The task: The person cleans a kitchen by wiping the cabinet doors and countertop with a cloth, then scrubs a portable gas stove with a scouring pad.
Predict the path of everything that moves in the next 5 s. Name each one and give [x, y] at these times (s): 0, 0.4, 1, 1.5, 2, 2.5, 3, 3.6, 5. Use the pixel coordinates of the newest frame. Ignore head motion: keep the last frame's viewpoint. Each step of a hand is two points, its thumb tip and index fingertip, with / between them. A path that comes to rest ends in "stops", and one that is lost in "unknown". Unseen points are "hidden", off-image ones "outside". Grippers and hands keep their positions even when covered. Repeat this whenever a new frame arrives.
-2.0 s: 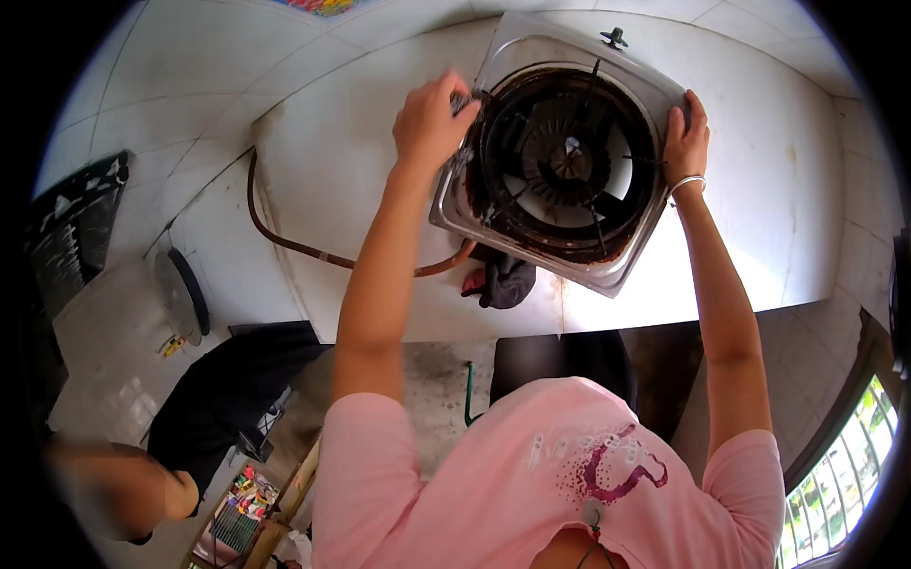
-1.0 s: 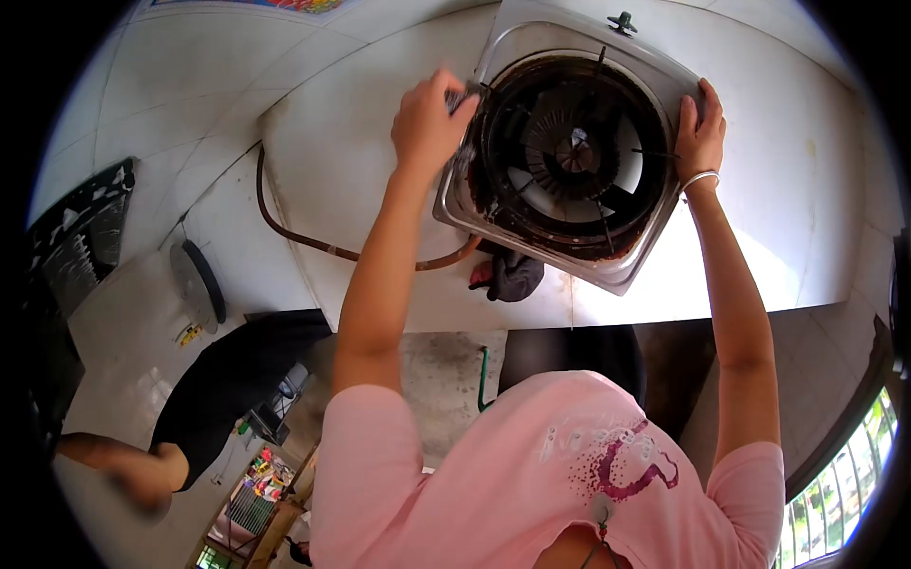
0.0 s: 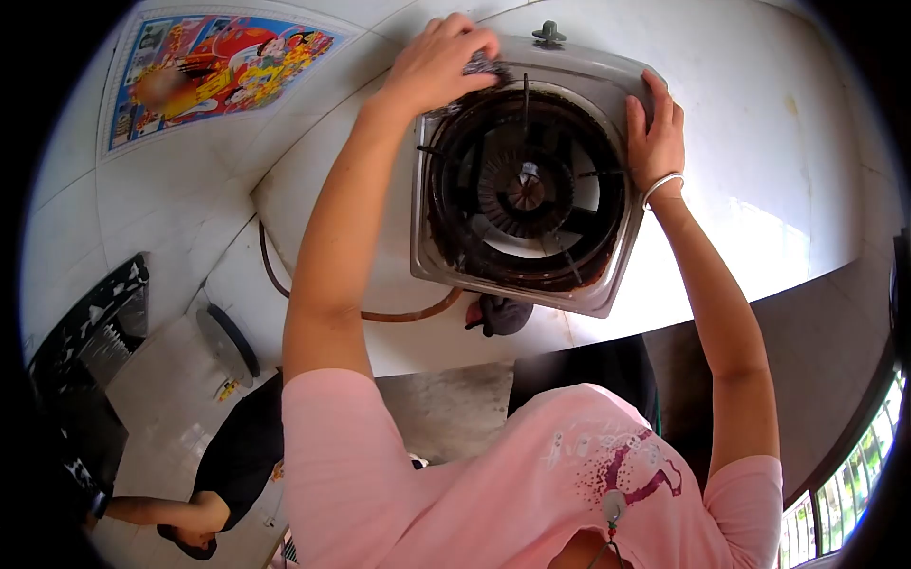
steel wool scouring pad: [481, 68] [462, 69] [484, 64] [434, 87] [478, 60] [606, 69] [525, 54] [731, 138] [621, 101]
left hand: [486, 76]/[481, 53] [475, 79]/[462, 55] [495, 73]/[483, 48] [453, 87]/[440, 63] [493, 63]/[485, 38] [594, 85]/[600, 47] [527, 62]/[529, 27] [732, 158]/[721, 117] [467, 356]/[425, 357]
right hand: [632, 96]/[646, 72] [633, 95]/[646, 71] [632, 95]/[645, 71] [632, 97]/[647, 72] [630, 99]/[642, 71] [631, 100]/[644, 73] [632, 99]/[644, 73] [747, 168]/[731, 134] [619, 111]/[610, 66]

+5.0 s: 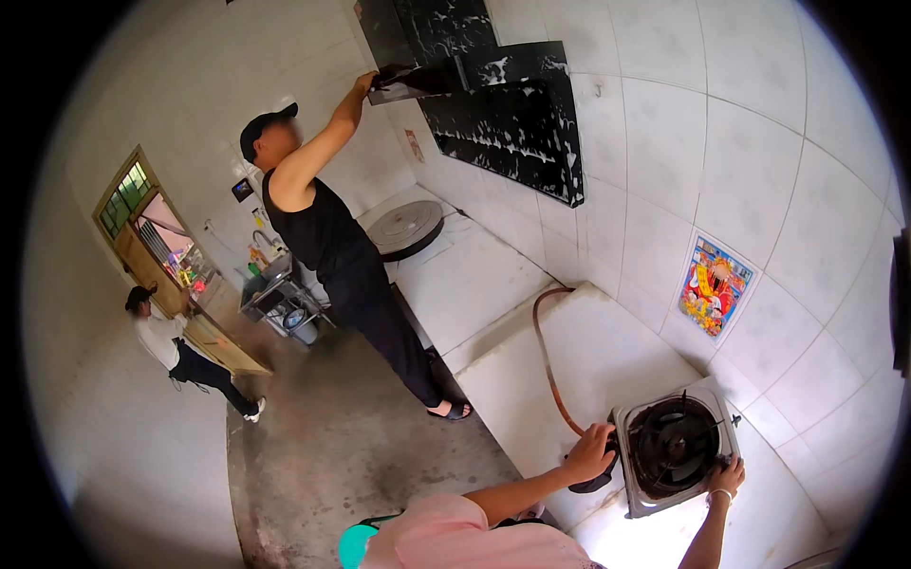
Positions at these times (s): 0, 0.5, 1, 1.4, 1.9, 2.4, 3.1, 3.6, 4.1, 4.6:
steel wool scouring pad: [723, 464] [721, 468] [732, 462] [728, 469] [742, 514] [715, 551] [716, 527] [711, 526] [714, 526] [707, 511]
left hand: [611, 448]/[612, 424] [611, 446]/[613, 421] [623, 448]/[603, 433] [607, 412]/[579, 392] [482, 83]/[459, 64] [465, 40]/[462, 53] [407, 61]/[436, 43] [443, 47]/[457, 53] [401, 52]/[434, 37] [430, 49]/[452, 50]
right hand: [719, 466]/[735, 449] [718, 469]/[732, 456] [728, 469]/[742, 453] [726, 470]/[739, 453] [748, 501]/[755, 499] [726, 538]/[727, 539] [726, 513]/[725, 515] [721, 513]/[720, 516] [723, 510]/[725, 513] [716, 497]/[716, 500]

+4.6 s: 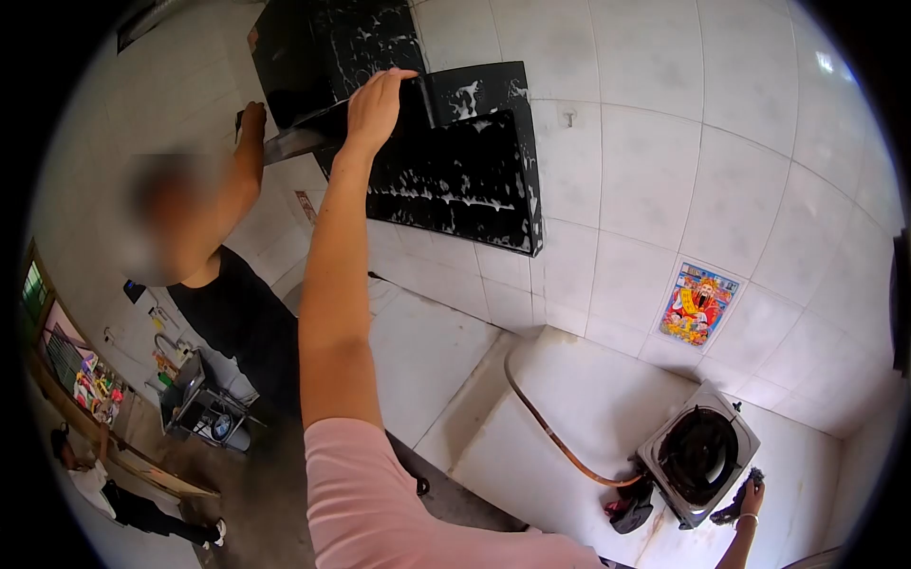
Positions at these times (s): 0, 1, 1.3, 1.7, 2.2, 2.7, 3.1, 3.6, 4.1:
steel wool scouring pad: [747, 488] [744, 494] [749, 502] [752, 522] [740, 520] [737, 524] [759, 470] [738, 467] [739, 460]
left hand: [387, 64]/[411, 70] [332, 141]/[368, 111] [369, 189]/[385, 177] [529, 355]/[532, 351] [512, 389]/[520, 385] [630, 499]/[639, 487] [648, 496]/[638, 483] stops
right hand: [751, 474]/[750, 475] [747, 480]/[747, 480] [755, 491]/[754, 490] [755, 505]/[754, 507] [744, 506]/[744, 506] [741, 513]/[748, 515] [756, 468]/[763, 462] [740, 467]/[744, 462] [745, 460]/[744, 456]

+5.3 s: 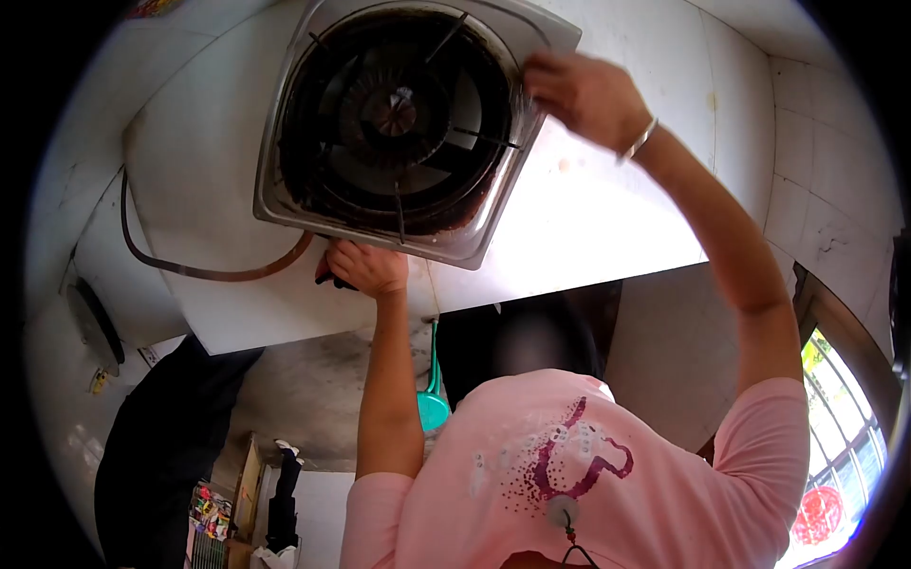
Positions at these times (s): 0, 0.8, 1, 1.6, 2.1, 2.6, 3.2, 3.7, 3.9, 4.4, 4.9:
steel wool scouring pad: [527, 85] [507, 56] [504, 54] [481, 22] [462, 15] [459, 13] [503, 126] [506, 175] [539, 105] [532, 108] [531, 107]
right hand: [539, 87]/[529, 76] [511, 58]/[508, 47] [504, 57]/[500, 45] [503, 42]/[496, 30] [490, 27]/[481, 17] [487, 29]/[481, 19] [514, 121]/[509, 111] [519, 171]/[515, 162] [542, 106]/[542, 95] [538, 116]/[537, 104] [542, 109]/[540, 98]

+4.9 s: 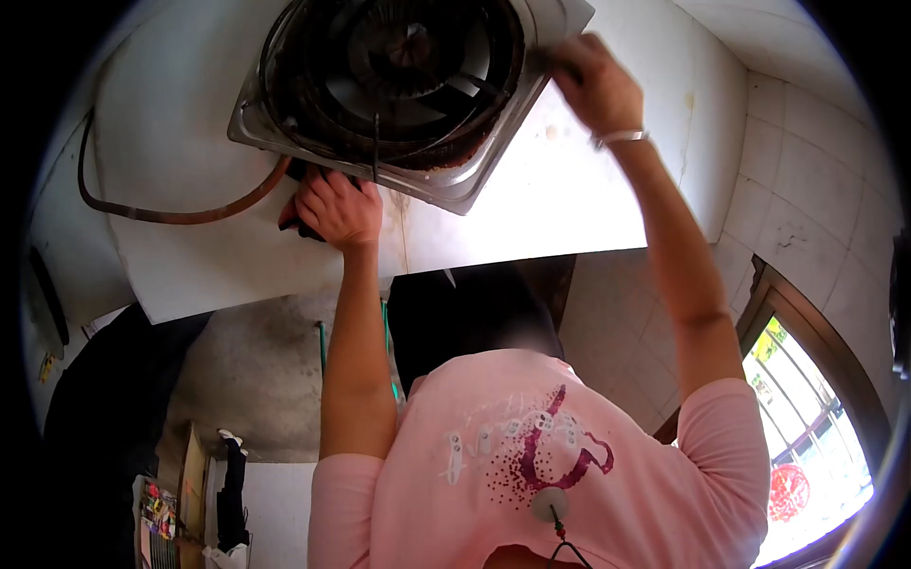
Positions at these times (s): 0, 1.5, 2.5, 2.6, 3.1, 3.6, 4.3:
steel wool scouring pad: [544, 61] [470, 172] [477, 195] [476, 197] [468, 210] [470, 209] [462, 209]
left hand: [359, 165]/[328, 161] [364, 172]/[336, 174] [369, 190]/[329, 157] stops
right hand: [554, 65]/[554, 55] [472, 191]/[461, 177] [492, 190]/[480, 170] [489, 193]/[476, 176] [478, 212]/[475, 200] [480, 212]/[478, 197] [467, 208]/[460, 192]

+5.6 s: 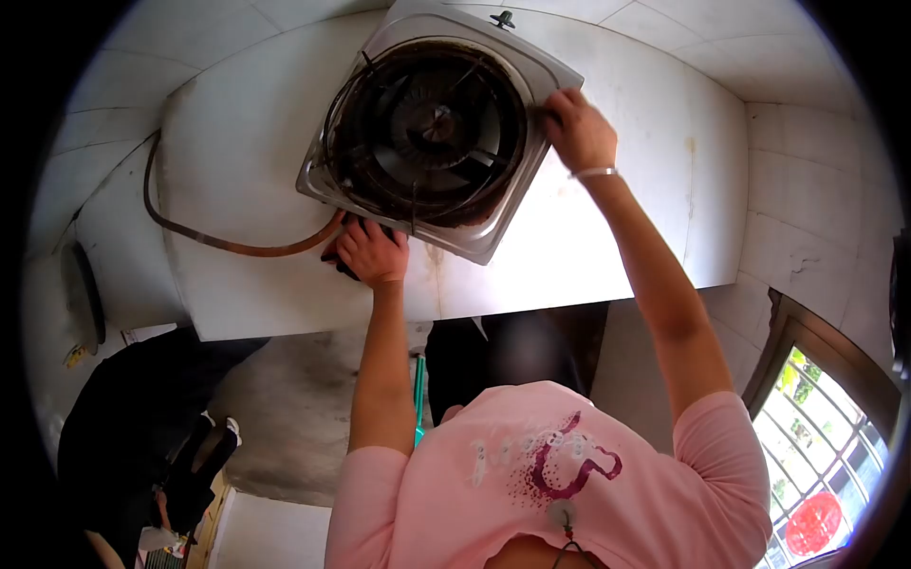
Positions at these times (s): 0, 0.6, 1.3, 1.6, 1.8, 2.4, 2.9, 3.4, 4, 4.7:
steel wool scouring pad: [541, 117] [479, 40] [462, 36] [507, 52] [423, 28] [462, 29] [404, 32] [354, 55] [544, 115] outside
right hand: [548, 116]/[548, 111] [492, 39]/[491, 30] [473, 36]/[468, 28] [510, 52]/[507, 46] [433, 29]/[426, 21] [459, 30]/[457, 22] [413, 30]/[410, 22] [363, 46]/[361, 40] [550, 109]/[548, 101] outside

